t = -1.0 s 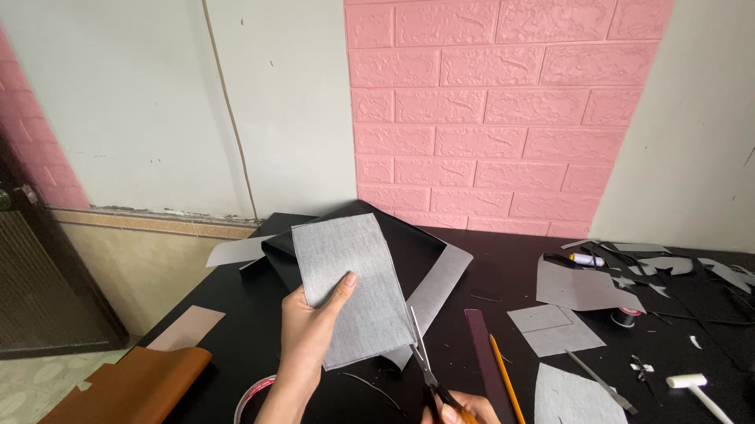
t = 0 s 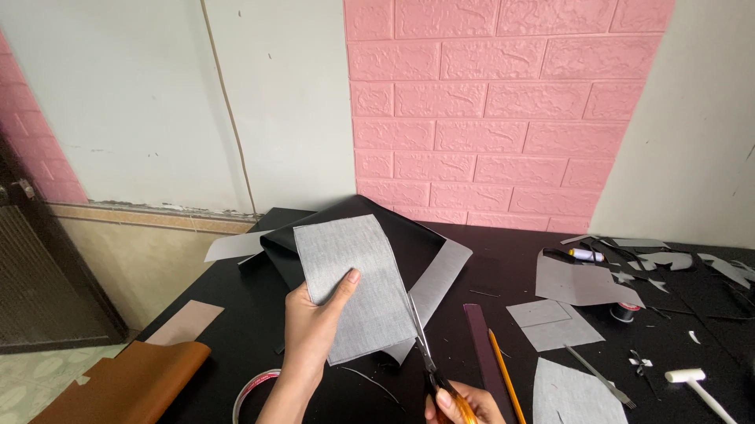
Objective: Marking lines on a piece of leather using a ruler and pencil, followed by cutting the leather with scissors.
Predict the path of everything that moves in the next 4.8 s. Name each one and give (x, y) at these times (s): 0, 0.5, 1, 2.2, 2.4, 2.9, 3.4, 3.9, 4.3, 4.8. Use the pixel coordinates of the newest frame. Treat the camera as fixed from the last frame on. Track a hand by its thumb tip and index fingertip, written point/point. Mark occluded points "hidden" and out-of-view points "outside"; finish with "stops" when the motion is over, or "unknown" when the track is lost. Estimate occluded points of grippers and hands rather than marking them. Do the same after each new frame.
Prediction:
gray rectangular leather piece: (354, 289) (353, 288) (353, 287) (363, 292) (363, 292) (363, 290) (361, 291) (364, 289) (374, 291) (372, 292)
left hand: (357, 275)/(356, 269) (354, 275)/(354, 267) (355, 273)/(354, 267) (363, 279)/(363, 274) (363, 277)/(364, 273) (362, 277)/(362, 271) (360, 276)/(360, 270) (362, 276)/(364, 270) (373, 283)/(375, 279) (373, 283)/(375, 279)

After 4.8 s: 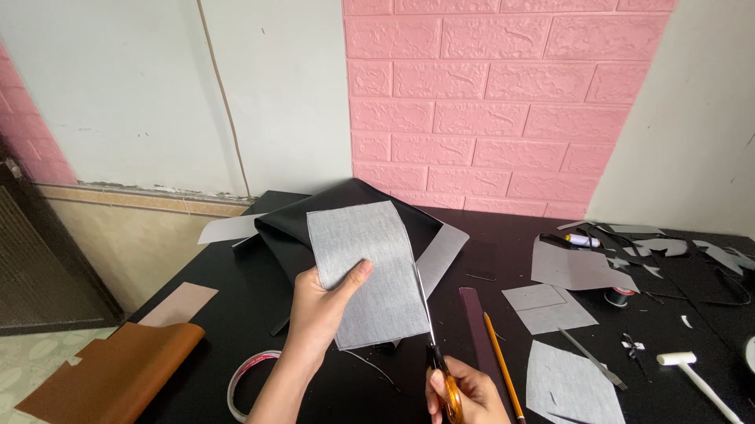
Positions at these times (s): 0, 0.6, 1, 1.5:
left hand: (369, 266)/(370, 262) (368, 266)/(369, 261) (379, 273)/(380, 268) (381, 274)/(383, 275)

